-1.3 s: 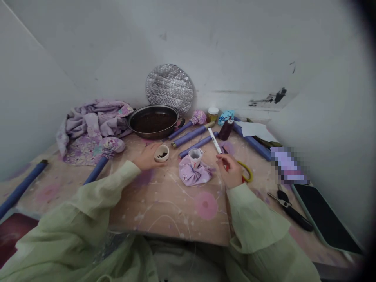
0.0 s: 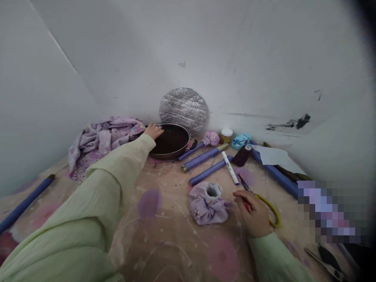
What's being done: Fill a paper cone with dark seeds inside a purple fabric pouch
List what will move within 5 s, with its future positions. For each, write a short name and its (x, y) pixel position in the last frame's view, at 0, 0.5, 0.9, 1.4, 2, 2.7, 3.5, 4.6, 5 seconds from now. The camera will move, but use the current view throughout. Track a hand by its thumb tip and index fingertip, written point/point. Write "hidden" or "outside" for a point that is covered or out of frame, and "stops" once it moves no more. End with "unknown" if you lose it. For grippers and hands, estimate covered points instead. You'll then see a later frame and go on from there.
small white bowl: (158, 128) (160, 137) (162, 143) (168, 144) (162, 137) (162, 137) (251, 214) (237, 191) (237, 192)
left hand: (160, 133)/(164, 135) (160, 138)/(164, 140) (156, 148)/(169, 144) (169, 151)/(170, 141) (166, 138)/(161, 136) (167, 142)/(159, 131) (255, 249)/(247, 174) (228, 198)/(225, 188) (227, 197)/(226, 188)
right hand: (238, 197)/(234, 196) (238, 199)/(233, 198) (237, 201)/(232, 199) (235, 199)/(231, 198) (236, 199)/(232, 198) (236, 199)/(232, 199) (227, 225)/(247, 170) (232, 206)/(232, 172) (232, 207)/(232, 173)

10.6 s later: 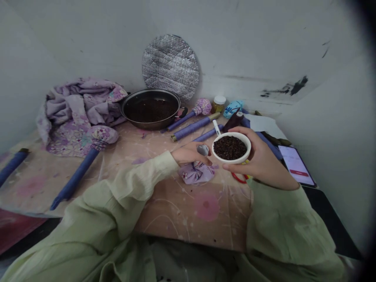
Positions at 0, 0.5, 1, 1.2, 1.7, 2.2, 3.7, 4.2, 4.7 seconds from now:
small white bowl: (231, 149) (241, 152) (250, 159) (250, 159) (249, 159) (249, 158) (221, 149) stops
left hand: (212, 166)/(211, 156) (197, 188)/(200, 188) (191, 191)/(189, 190) (200, 200)/(197, 198) (221, 245)/(214, 238) (222, 236)/(215, 233) (201, 137)/(210, 140) (200, 144)/(207, 145) (198, 144)/(205, 148)
right hand: (220, 166)/(227, 133) (228, 173)/(237, 132) (234, 178)/(245, 139) (234, 180)/(245, 139) (233, 180)/(244, 138) (235, 180)/(244, 136) (213, 162)/(223, 131) (213, 165)/(218, 135) (212, 165)/(218, 135)

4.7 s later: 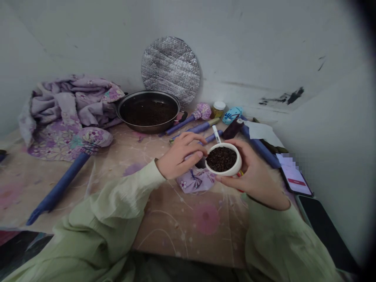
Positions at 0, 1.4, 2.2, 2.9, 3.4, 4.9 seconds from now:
left hand: (202, 153)/(208, 157) (209, 165)/(207, 153) (197, 157)/(214, 150) (196, 156)/(209, 155) (200, 166)/(210, 152) (207, 177)/(218, 156)

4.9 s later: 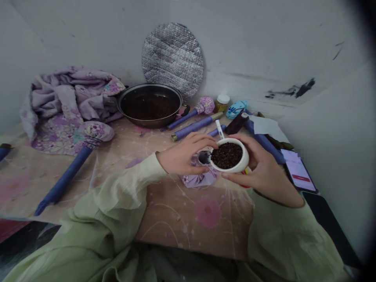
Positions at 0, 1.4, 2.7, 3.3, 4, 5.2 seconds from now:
left hand: (210, 172)/(222, 151) (209, 169)/(217, 154) (204, 172)/(223, 148) (199, 171)/(217, 152) (198, 169)/(217, 157) (200, 172)/(220, 153)

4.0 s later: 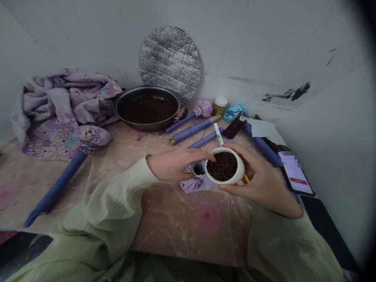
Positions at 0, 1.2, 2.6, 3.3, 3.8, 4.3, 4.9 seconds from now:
left hand: (196, 175)/(216, 163) (199, 178)/(219, 160) (213, 173)/(210, 159) (212, 168)/(211, 158) (208, 169)/(209, 160) (209, 165)/(219, 155) (199, 158)/(214, 159)

